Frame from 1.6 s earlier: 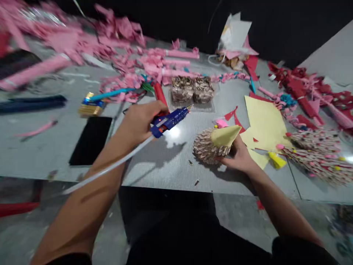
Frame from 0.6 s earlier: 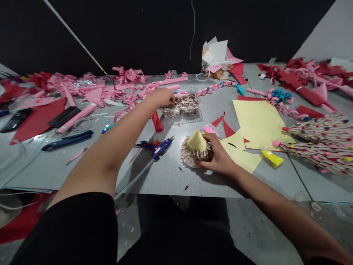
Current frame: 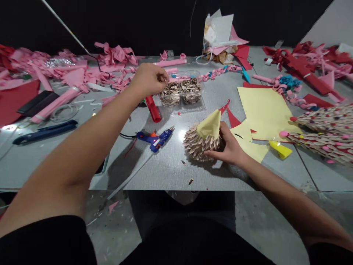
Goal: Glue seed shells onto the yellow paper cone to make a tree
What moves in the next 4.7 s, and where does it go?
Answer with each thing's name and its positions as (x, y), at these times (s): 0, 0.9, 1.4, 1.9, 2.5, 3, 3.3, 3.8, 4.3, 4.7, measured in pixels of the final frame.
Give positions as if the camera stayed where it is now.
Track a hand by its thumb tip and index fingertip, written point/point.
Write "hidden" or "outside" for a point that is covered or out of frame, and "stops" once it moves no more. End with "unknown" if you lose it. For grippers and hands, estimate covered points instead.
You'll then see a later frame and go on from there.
yellow paper cone with seed shells: (205, 136) (208, 138) (213, 133) (212, 134) (209, 137) (208, 139) (208, 138) (209, 137) stops
seed shell: (191, 182) (191, 182) (191, 182) (191, 182) hidden hidden hidden (193, 180) (194, 171) (195, 164)
seed shell: hidden (186, 156) (184, 165) (190, 165) (202, 147) (203, 149) (202, 151) hidden hidden hidden
left hand: (164, 82)/(167, 81) (182, 161)/(190, 157) (178, 166)/(184, 161) (188, 166)/(188, 171) (200, 147)/(200, 152) (201, 148)/(200, 152) (197, 150)/(196, 152) (190, 182)/(192, 182) (188, 187)/(196, 181) (176, 198)/(188, 192)
right hand: (202, 152)/(208, 126) (206, 156)/(210, 126) (210, 153)/(215, 126) (208, 155)/(214, 126) (203, 164)/(211, 128) stops

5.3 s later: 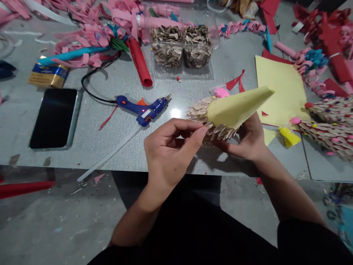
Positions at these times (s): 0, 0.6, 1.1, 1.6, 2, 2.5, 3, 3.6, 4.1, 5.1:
yellow paper cone with seed shells: (223, 116) (222, 118) (218, 119) (217, 118) (218, 119) (224, 110) (226, 108) (225, 117) (227, 121) (230, 120)
seed shell: hidden hidden hidden hidden hidden hidden hidden (199, 121) (214, 129) (216, 130)
left hand: (206, 128)/(202, 127) (209, 127)/(207, 127) (204, 126)/(202, 127) (210, 128)/(208, 126) (182, 91)/(184, 87) (178, 41)/(179, 41) (176, 23)/(167, 10) (197, 118)/(194, 111) (214, 127)/(206, 129) (217, 129)/(213, 135)
right hand: (211, 153)/(228, 105) (208, 154)/(224, 103) (208, 152)/(225, 103) (210, 144)/(223, 102) (212, 140)/(228, 99) (217, 135)/(234, 93) (218, 135)/(231, 93) (217, 144)/(234, 101) (211, 151)/(232, 104) (211, 149)/(230, 104)

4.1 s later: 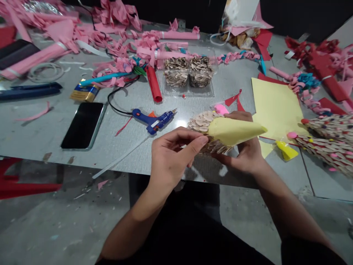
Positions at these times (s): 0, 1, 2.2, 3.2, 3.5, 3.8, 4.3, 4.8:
yellow paper cone with seed shells: (222, 132) (224, 132) (218, 133) (213, 137) (214, 136) (213, 136) (217, 134) (220, 132)
seed shell: hidden hidden hidden hidden hidden hidden (201, 108) (210, 140)
left hand: (209, 137)/(203, 137) (211, 138)/(208, 143) (204, 143)/(200, 140) unknown
right hand: (208, 158)/(224, 119) (208, 157)/(223, 119) (213, 158)/(220, 118) (208, 154)/(214, 117) (211, 155)/(215, 117) stops

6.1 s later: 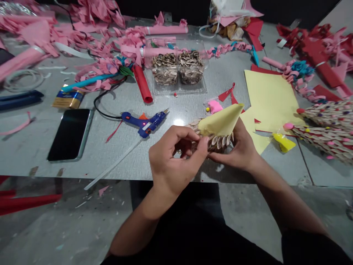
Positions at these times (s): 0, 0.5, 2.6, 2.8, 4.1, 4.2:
yellow paper cone with seed shells: (216, 129) (210, 131) (209, 130) (209, 130) (211, 133) (211, 133)
seed shell: hidden hidden hidden (152, 28) (204, 140) (205, 139)
right hand: (202, 153)/(213, 115) (204, 152)/(216, 113) (205, 149)/(211, 108) (205, 151)/(210, 109) (204, 152)/(213, 116) (203, 152)/(213, 116)

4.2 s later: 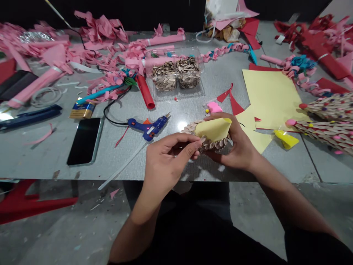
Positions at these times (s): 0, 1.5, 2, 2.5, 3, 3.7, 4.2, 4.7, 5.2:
yellow paper cone with seed shells: (210, 134) (209, 133) (214, 124) (215, 122) (215, 126) (214, 130) (213, 132) (210, 133) (205, 135)
seed shell: hidden hidden hidden hidden (179, 92) (205, 136) (205, 135) hidden hidden
left hand: (201, 142)/(200, 140) (160, 69)/(166, 70) (165, 75)/(168, 72) unknown
right hand: (204, 153)/(209, 118) (207, 150)/(210, 117) (209, 144)/(219, 105) (209, 144)/(220, 104) (210, 150)/(219, 108) (204, 159)/(213, 117) (204, 156)/(211, 119) (206, 154)/(212, 117) (201, 159)/(210, 112)

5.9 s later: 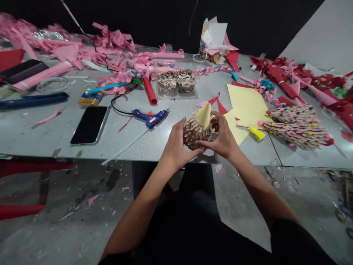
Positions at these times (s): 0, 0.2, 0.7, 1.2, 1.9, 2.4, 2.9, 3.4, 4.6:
blue hot glue gun: (154, 119) (154, 119) (154, 119) (154, 119) (154, 119) (151, 114) (167, 119) (173, 125) (173, 128)
yellow paper cone with seed shells: (199, 127) (198, 129) (196, 124) (195, 133) (196, 132) (197, 125) (200, 111) stops
left hand: (203, 150)/(186, 118) (203, 149)/(185, 117) (196, 145)/(183, 120) (202, 153)/(186, 115) (128, 126)/(138, 115) (141, 114)/(150, 108) (166, 116)/(166, 115) (171, 122)/(169, 122) (172, 124)/(169, 123)
right hand: (195, 143)/(209, 110) (197, 148)/(212, 113) (199, 144)/(210, 112) (206, 149)/(213, 124) (203, 146)/(192, 113) (196, 143)/(199, 111) (194, 127)/(204, 104) (194, 127)/(205, 106) (194, 130)/(205, 107)

